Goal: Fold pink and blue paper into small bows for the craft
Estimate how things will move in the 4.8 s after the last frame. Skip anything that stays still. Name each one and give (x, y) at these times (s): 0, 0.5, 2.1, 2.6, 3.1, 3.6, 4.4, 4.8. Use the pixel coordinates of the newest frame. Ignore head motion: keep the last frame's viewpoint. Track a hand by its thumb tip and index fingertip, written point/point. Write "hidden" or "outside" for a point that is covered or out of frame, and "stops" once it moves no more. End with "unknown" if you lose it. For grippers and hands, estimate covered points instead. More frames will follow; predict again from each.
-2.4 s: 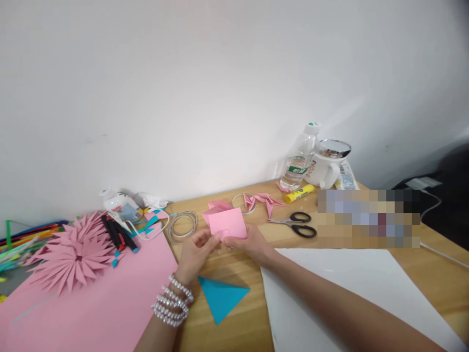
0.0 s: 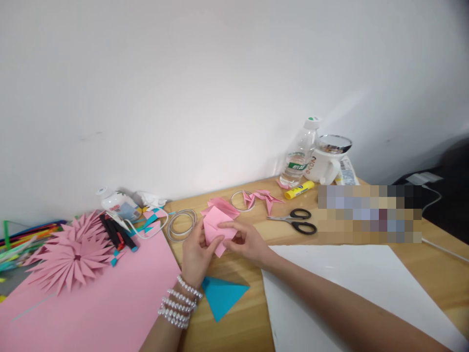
left hand: (221, 238)/(208, 215) (220, 238)/(216, 228) unknown
right hand: (226, 243)/(218, 227) (226, 238)/(221, 228) (224, 243)/(219, 235) (226, 239)/(223, 233) (227, 236)/(229, 230) (228, 235)/(232, 222) (227, 236)/(229, 218) (227, 240)/(227, 221)

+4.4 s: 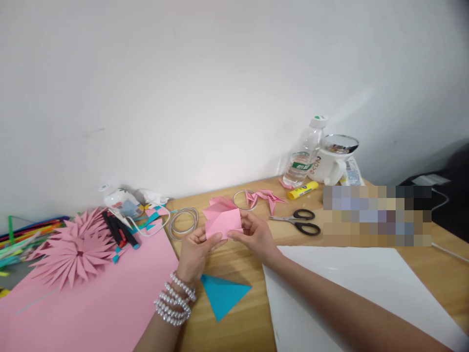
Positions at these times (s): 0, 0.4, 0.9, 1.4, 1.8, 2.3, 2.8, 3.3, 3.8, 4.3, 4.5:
right hand: (230, 235)/(232, 216) (230, 239)/(230, 220) (229, 237)/(229, 220) (231, 238)/(229, 224) (229, 238)/(229, 226) (230, 240)/(227, 227) (229, 240)/(229, 219) (231, 240)/(227, 226) (231, 241)/(228, 227) (231, 238)/(229, 227) (229, 240)/(226, 232)

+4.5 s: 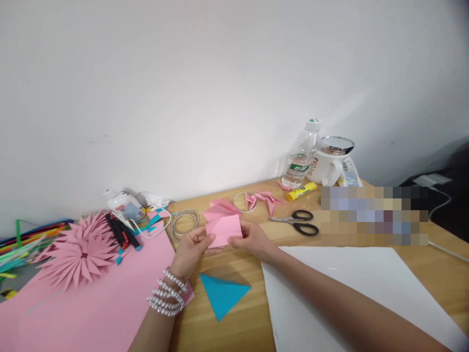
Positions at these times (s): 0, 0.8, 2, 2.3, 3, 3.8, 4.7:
small pink folding paper: (224, 231) (224, 237) (225, 242) (224, 241) (223, 236) (220, 239) (224, 243)
right hand: (228, 241)/(226, 233) (233, 225)/(227, 229) (228, 234)/(228, 233) (229, 233)/(228, 232) (232, 227)/(230, 225) (230, 235)/(228, 231) (228, 239)/(225, 233)

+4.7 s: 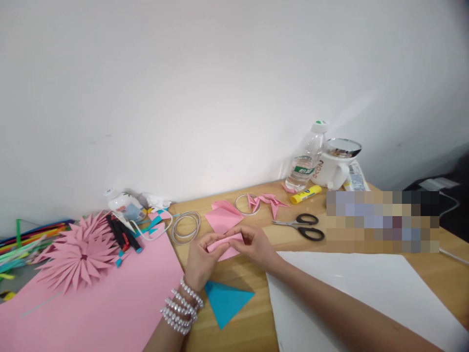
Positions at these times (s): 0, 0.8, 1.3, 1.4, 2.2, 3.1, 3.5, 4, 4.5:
left hand: (229, 243)/(226, 238) (232, 247)/(226, 240) (227, 243)/(220, 240) (228, 243)/(223, 241) (224, 242)/(223, 236) (223, 239)/(220, 245) (225, 240)/(223, 243) (230, 243)/(228, 239) (228, 244)/(228, 246)

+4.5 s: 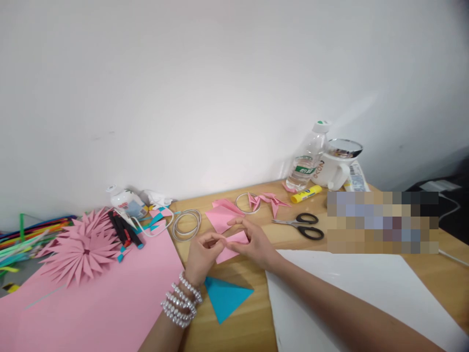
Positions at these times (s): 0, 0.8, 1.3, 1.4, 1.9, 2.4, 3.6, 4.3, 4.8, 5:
small pink folding paper: (231, 246) (234, 236) (227, 234) (227, 234) (227, 236) (227, 239) (236, 275) stops
small blue folding paper: (226, 297) (226, 297) (226, 297) (226, 297) (226, 297) (226, 297) (242, 215) (230, 239) (228, 235) (227, 241)
left hand: (228, 241)/(228, 243) (220, 232)/(227, 229) (223, 236)/(224, 227) (221, 235)/(222, 229) (229, 243)/(225, 230) (226, 240)/(227, 237) (234, 251)/(231, 261) (223, 238)/(226, 229) (215, 240)/(224, 228) (212, 229)/(221, 222)
right hand: (229, 245)/(229, 226) (234, 235)/(233, 223) (235, 234)/(233, 227) (235, 232)/(234, 230) (232, 239)/(231, 230) (231, 236)/(229, 234) (247, 216)/(247, 216) (237, 227)/(239, 231) (237, 228)/(235, 219) (235, 232)/(233, 221)

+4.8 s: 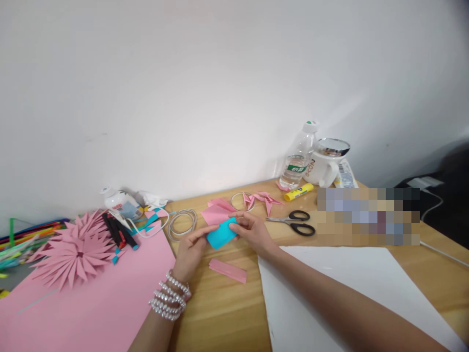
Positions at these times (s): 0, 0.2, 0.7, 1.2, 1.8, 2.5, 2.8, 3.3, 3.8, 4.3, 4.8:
small blue folding paper: (222, 234) (221, 240) (220, 243) (219, 245) stops
left hand: (210, 239)/(218, 228) (206, 228)/(215, 222) (218, 235)/(225, 238) (220, 239)/(222, 232) (222, 238)/(226, 233) (221, 239)/(225, 235) (222, 239)/(226, 237) (223, 239)/(224, 241) stops
right hand: (231, 226)/(230, 218) (229, 231)/(227, 220) (227, 233)/(225, 224) (229, 233)/(223, 227) (227, 235)/(225, 224) (228, 234)/(227, 225) (227, 236)/(230, 228) (227, 236)/(229, 230) (228, 235)/(230, 233) stops

